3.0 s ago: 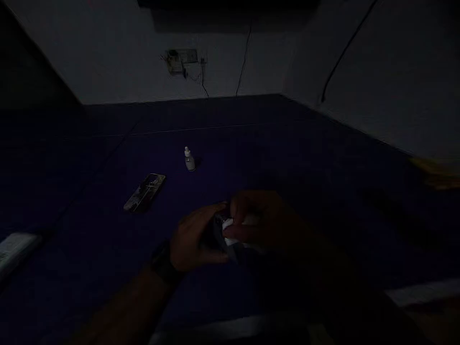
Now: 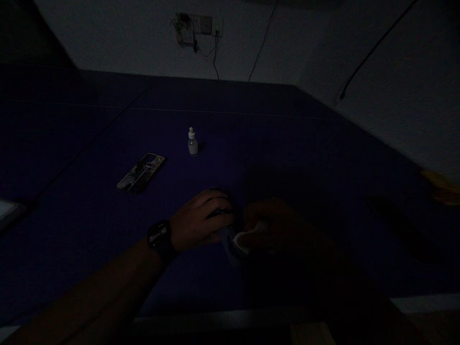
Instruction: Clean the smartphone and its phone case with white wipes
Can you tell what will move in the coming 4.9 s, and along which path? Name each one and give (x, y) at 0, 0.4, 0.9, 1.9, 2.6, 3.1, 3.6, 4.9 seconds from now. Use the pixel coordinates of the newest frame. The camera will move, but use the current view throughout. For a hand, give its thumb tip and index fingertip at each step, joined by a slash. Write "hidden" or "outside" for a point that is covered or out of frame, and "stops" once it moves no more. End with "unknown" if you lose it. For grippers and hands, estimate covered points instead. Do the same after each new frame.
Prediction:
white wipe: (246, 239) (241, 238) (244, 237) (249, 258) (241, 260) (242, 248) (247, 245) (245, 241)
left hand: (230, 234)/(235, 222) (234, 241)/(238, 213) (234, 244)/(237, 213) (230, 239)/(238, 211) (230, 234)/(235, 209) (230, 233)/(239, 209) (230, 235)/(239, 211) (229, 237)/(241, 210)
right hand: (235, 246)/(246, 240) (229, 242)/(242, 237) (232, 244)/(242, 237) (242, 270)/(248, 263) (229, 269)/(239, 260) (232, 257)/(242, 251) (235, 251)/(247, 247) (231, 246)/(244, 245)

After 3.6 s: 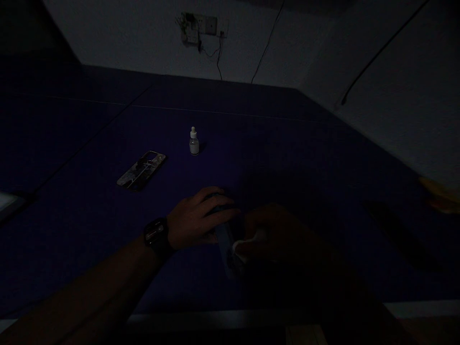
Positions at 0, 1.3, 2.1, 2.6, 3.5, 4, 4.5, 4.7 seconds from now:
blue smartphone: (228, 240) (228, 242) (229, 253) (231, 252) (233, 241) (232, 240) (231, 241) (229, 239)
white wipe: (245, 245) (243, 241) (239, 246) (235, 226) (238, 228) stops
left hand: (228, 234)/(239, 211) (228, 237)/(240, 210) (227, 245)/(245, 206) (226, 241)/(236, 193) (227, 247)/(238, 188) (230, 271)/(236, 190) (231, 295)/(229, 188) (233, 292)/(226, 188)
right hand: (233, 250)/(246, 247) (229, 246)/(242, 245) (227, 251)/(240, 248) (226, 223)/(236, 230) (226, 216)/(238, 228) (231, 213)/(245, 221) unknown

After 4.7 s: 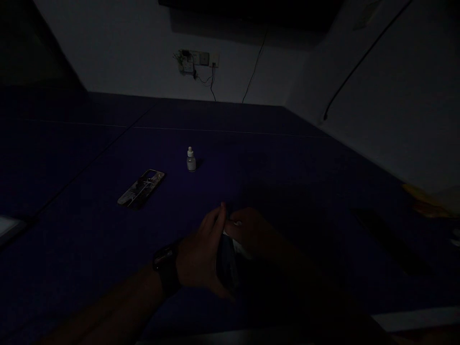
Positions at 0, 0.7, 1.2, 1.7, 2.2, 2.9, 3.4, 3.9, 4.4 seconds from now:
white wipe: (239, 242) (235, 228) (233, 228) (237, 239) (237, 226) (238, 226) (241, 236) (240, 233) (238, 229)
right hand: (224, 226)/(237, 236) (224, 213)/(231, 218) (225, 225)/(231, 223) (224, 233)/(234, 234) (224, 211)/(232, 220) (223, 213)/(229, 222) (225, 225)/(236, 231) (223, 221)/(233, 228) (224, 216)/(232, 226)

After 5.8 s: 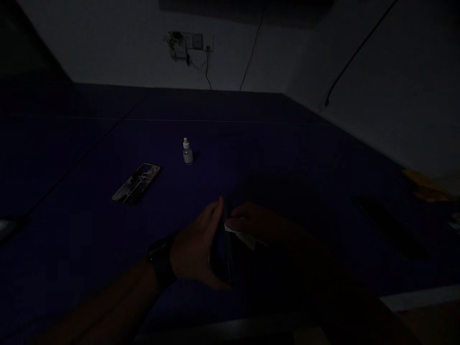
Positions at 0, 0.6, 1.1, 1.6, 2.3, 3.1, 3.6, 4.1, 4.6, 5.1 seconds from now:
blue smartphone: (223, 246) (223, 247) (223, 248) (223, 247) (223, 246) (223, 245) (221, 231) (216, 225) (211, 224) (212, 224)
white wipe: (243, 237) (245, 243) (243, 234) (245, 247) (249, 259) (249, 269) (256, 218) (251, 218) (246, 221) (239, 218)
left hand: (229, 300)/(220, 199) (229, 304)/(221, 199) (229, 303)/(222, 200) (228, 302)/(220, 200) (229, 304)/(220, 198) (229, 294)/(231, 203) (222, 273)/(228, 207) (227, 254)/(214, 205) (201, 249)/(213, 209) (202, 240)/(209, 212)
right hand: (224, 232)/(237, 241) (224, 235)/(237, 241) (223, 224)/(235, 234) (224, 236)/(239, 243) (227, 251)/(243, 258) (236, 275)/(246, 273) (238, 201)/(246, 211) (235, 204)/(247, 214) (236, 215)/(239, 216) (232, 214)/(234, 214)

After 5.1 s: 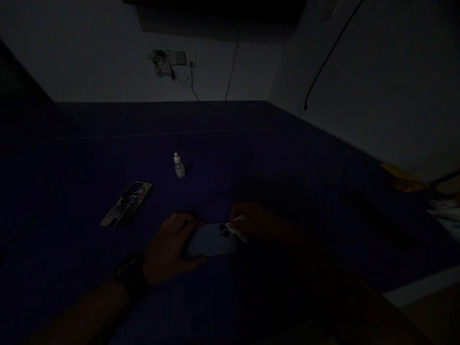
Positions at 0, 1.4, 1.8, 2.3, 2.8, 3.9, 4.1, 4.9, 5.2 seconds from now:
white wipe: (237, 229) (237, 226) (235, 225) (234, 222) (234, 221) (235, 231) (236, 231) (236, 220) (230, 221)
right hand: (230, 226)/(232, 225) (228, 223)/(230, 223) (228, 222)/(228, 223) (227, 226)/(227, 225) (226, 223)/(228, 224) (230, 235)/(223, 238) (231, 234)/(224, 237) (230, 223)/(229, 224) (224, 224)/(223, 227)

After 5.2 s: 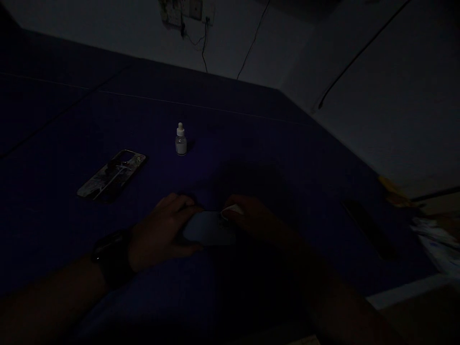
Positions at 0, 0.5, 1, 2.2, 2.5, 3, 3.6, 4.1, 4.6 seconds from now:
white wipe: (231, 210) (228, 209) (227, 210) (232, 213) (231, 211) (230, 213) (233, 209) (236, 215) (234, 220)
right hand: (225, 213)/(223, 216) (221, 212)/(223, 209) (221, 211)/(227, 213) (223, 215)/(226, 219) (221, 214)/(228, 210) (221, 214)/(229, 214) (223, 212)/(231, 212) (228, 218)/(236, 218) (226, 224)/(232, 222)

